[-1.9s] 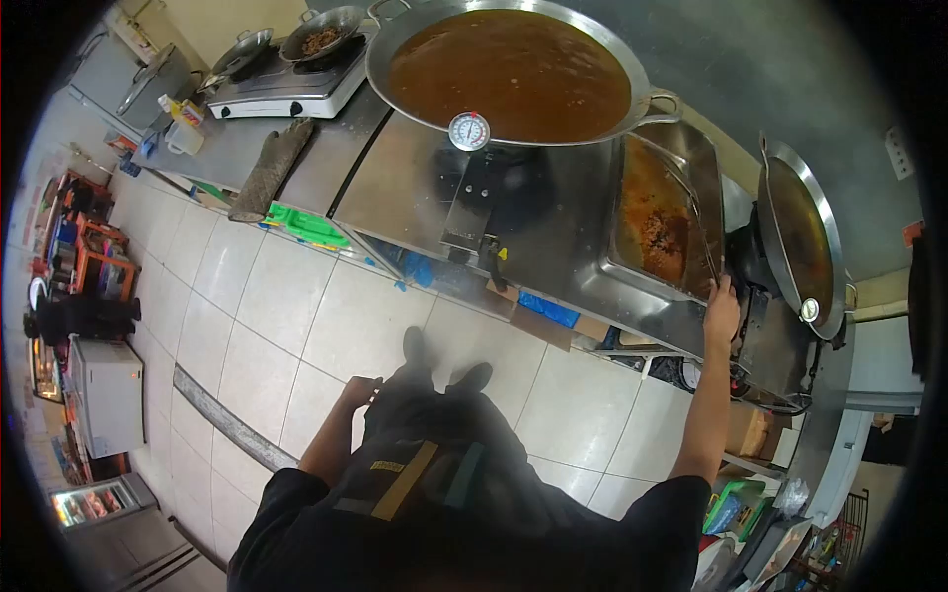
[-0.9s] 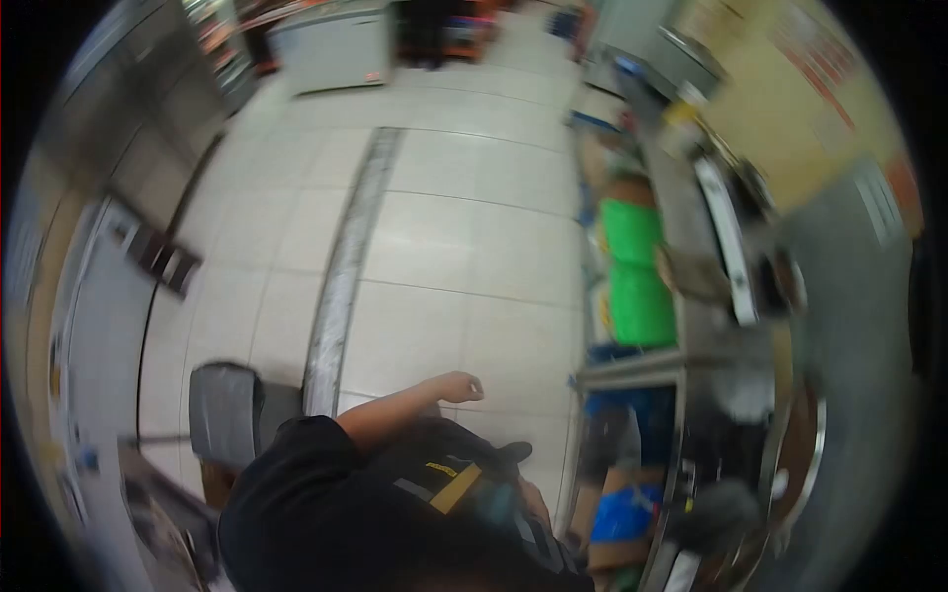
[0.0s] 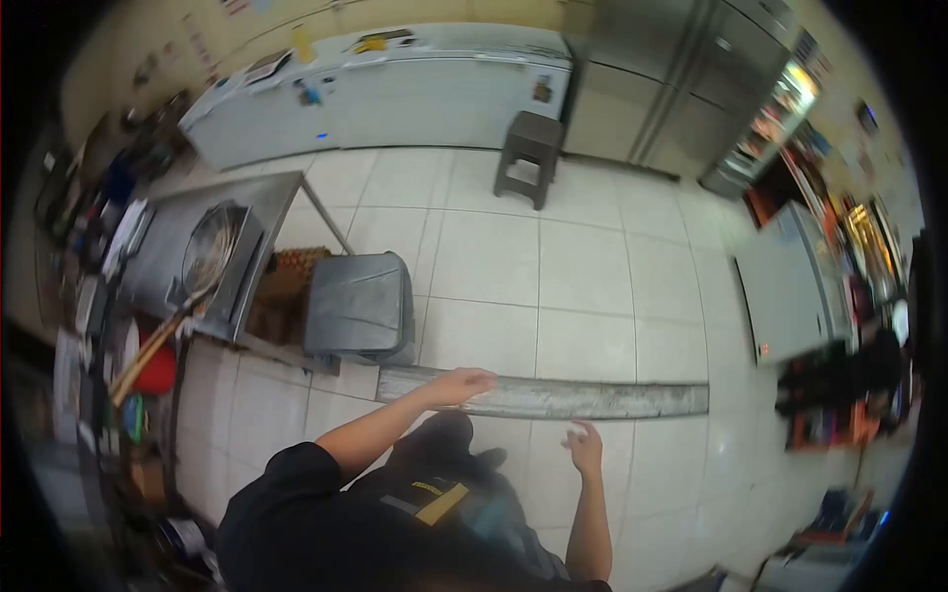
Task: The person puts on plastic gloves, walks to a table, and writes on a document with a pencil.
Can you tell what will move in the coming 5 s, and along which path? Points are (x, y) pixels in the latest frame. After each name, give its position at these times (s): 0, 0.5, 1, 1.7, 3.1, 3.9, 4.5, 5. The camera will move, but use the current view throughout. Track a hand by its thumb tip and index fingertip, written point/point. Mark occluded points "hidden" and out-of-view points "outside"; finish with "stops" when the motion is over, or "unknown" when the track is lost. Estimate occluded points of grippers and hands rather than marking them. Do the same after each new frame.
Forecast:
left hand: (494, 383)/(497, 379) (518, 210)/(527, 223) (483, 100)/(487, 113) (401, 96)/(412, 101) (477, 474)/(483, 471) outside outside (121, 507)/(125, 510)
right hand: (568, 437)/(574, 423) (536, 246)/(535, 244) (595, 234)/(598, 238) (452, 118)/(447, 122) (347, 369)/(344, 369) (242, 446)/(246, 447) (144, 460)/(147, 459) (133, 446)/(136, 445)

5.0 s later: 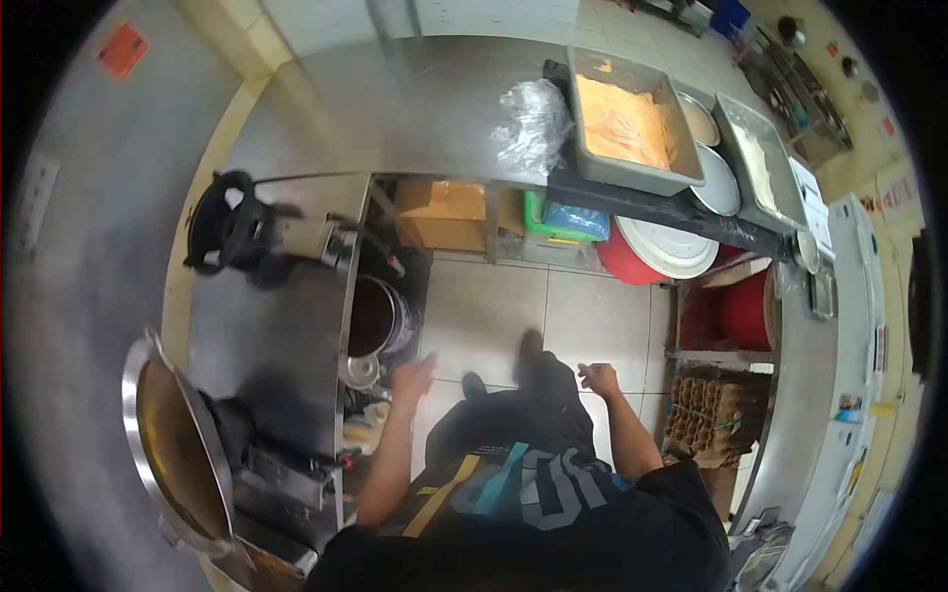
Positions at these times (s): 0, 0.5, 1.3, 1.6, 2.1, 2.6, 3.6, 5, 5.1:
clear plastic glove: hidden (539, 142) (500, 77) (526, 86) (523, 95) (540, 34) (578, 54) hidden hidden
left hand: (427, 364)/(427, 374) (535, 141)/(535, 128) (476, 61)/(473, 66) (464, 40)/(459, 39) (531, 81)/(540, 62) (526, 37)/(538, 19) (569, 65)/(578, 54) (531, 62)/(534, 38) (526, 59)/(530, 35)
right hand: (578, 369)/(581, 375) (608, 275)/(609, 274) (520, 79)/(520, 80) (539, 92)/(543, 97) (550, 106)/(559, 112) (546, 39)/(558, 46) (599, 63)/(568, 50) (565, 50)/(569, 61) (555, 51)/(565, 62)

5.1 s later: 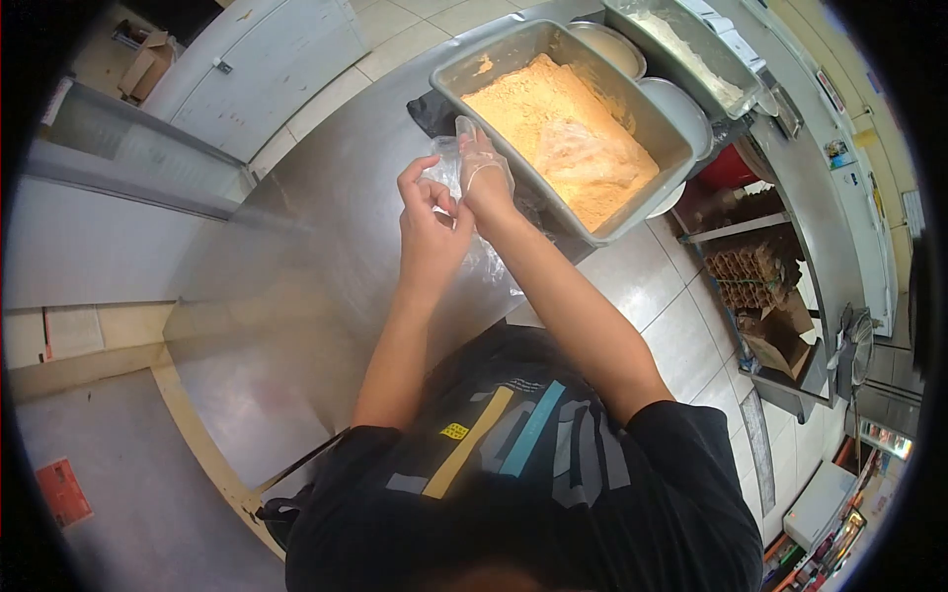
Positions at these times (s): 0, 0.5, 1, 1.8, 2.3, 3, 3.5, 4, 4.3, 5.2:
clear plastic glove: hidden hidden hidden hidden hidden hidden (466, 204) (484, 226) (487, 269) (597, 270)
left hand: (462, 205)/(435, 161) (449, 186)/(451, 149) (483, 207)/(466, 172) (476, 232)/(458, 205) (506, 228)/(499, 222) (503, 281)/(492, 263) (469, 214)/(453, 201) (450, 256)/(450, 250) (395, 266)/(415, 256) (547, 252)/(550, 240)
right hand: (464, 135)/(473, 128) (426, 208)/(422, 190) (491, 131)/(456, 150) (531, 128)/(489, 124) (503, 141)/(442, 153) (502, 142)/(475, 133) (659, 249)/(645, 239) (552, 255)/(535, 246) (528, 241)/(509, 239) (665, 257)/(688, 239)

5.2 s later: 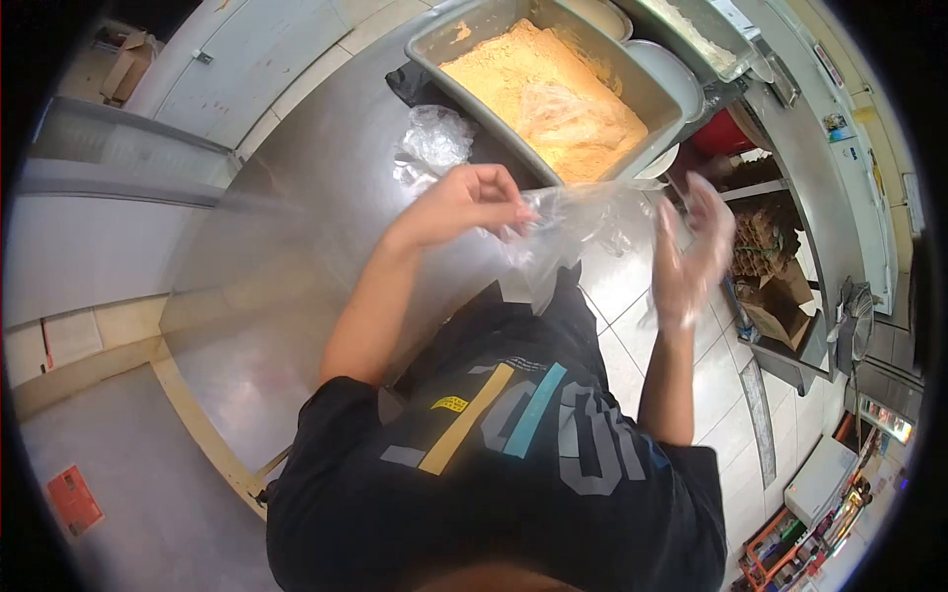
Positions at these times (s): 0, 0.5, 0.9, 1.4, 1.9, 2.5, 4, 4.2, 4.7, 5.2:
clear plastic glove: (578, 229) (677, 272) (787, 403) (807, 472) (813, 449) (804, 488) hidden hidden hidden hidden
left hand: (522, 212)/(527, 200) (666, 248)/(660, 224) (796, 388)/(808, 358) (826, 453)/(841, 443) (811, 444)/(806, 444) (809, 482)/(800, 483) (858, 500)/(852, 502) (863, 494)/(859, 496) (864, 443)/(858, 440) (881, 394)/(876, 389)
right hand: (650, 214)/(675, 196) (708, 287)/(699, 287) (796, 403)/(796, 398) (813, 473)/(813, 475) (825, 443)/(824, 442) (806, 489)/(802, 494) (844, 511)/(845, 512) (849, 505)/(850, 505) (861, 462)/(860, 463) (873, 414)/(871, 416)

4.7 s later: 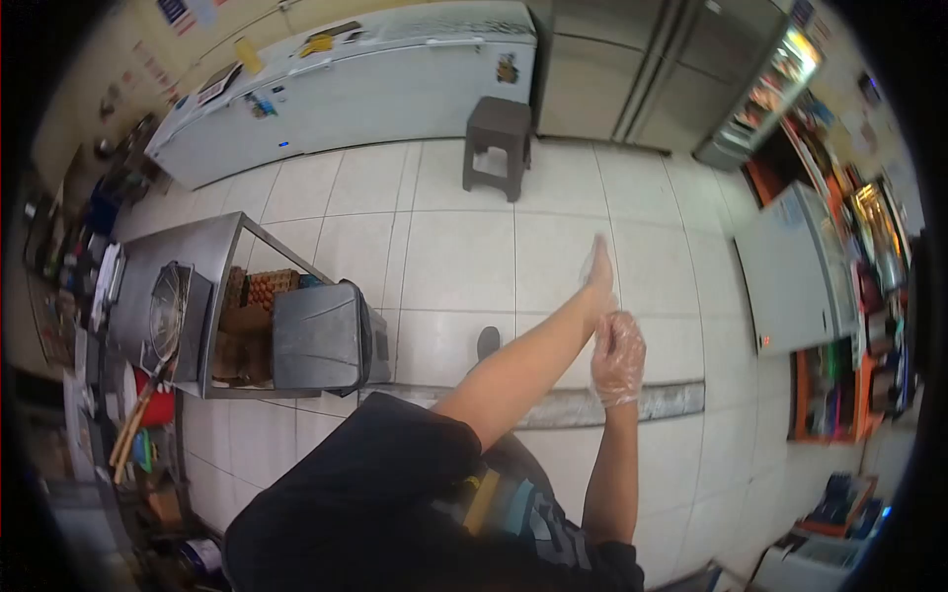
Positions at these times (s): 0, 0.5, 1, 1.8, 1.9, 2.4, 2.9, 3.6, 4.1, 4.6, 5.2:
left hand: (605, 240)/(607, 257) (537, 112)/(544, 126) (478, 66)/(469, 78) (396, 92)/(388, 107) (385, 99)/(376, 112) (317, 114)/(313, 127) (257, 148)/(258, 161) (182, 193)/(180, 204) (158, 204)/(154, 214) (128, 211)/(131, 220) (93, 244)/(96, 253)
right hand: (600, 323)/(604, 332) (558, 164)/(566, 175) (507, 83)/(515, 91) (381, 65)/(392, 67) (363, 69)/(371, 70) (313, 108)/(315, 113) (233, 137)/(242, 141) (163, 183)/(172, 183) (130, 194)/(133, 195) (120, 217)/(122, 218) (106, 227)/(105, 229)

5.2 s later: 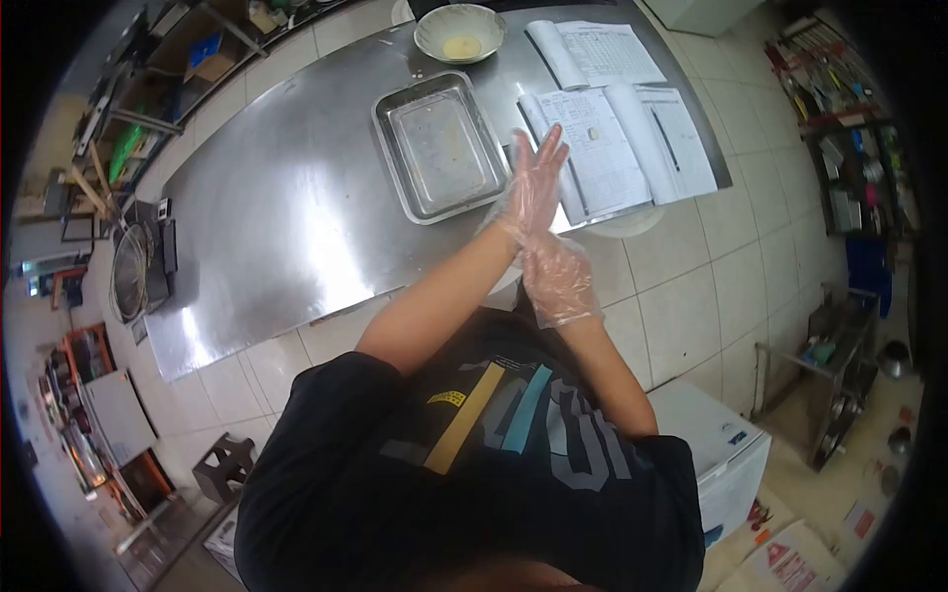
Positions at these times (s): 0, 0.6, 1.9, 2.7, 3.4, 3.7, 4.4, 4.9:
dark pencil: (576, 184) (576, 184) (663, 252) (636, 212) (629, 216) (633, 216) stops
left hand: (524, 142)/(561, 132) (403, 199)/(421, 202) (504, 213)/(485, 209) (498, 207)/(479, 208) stops
right hand: (525, 252)/(534, 244) (560, 278)/(558, 277) (663, 248)/(654, 219) (603, 201)/(604, 200) (594, 206)/(604, 206) stops

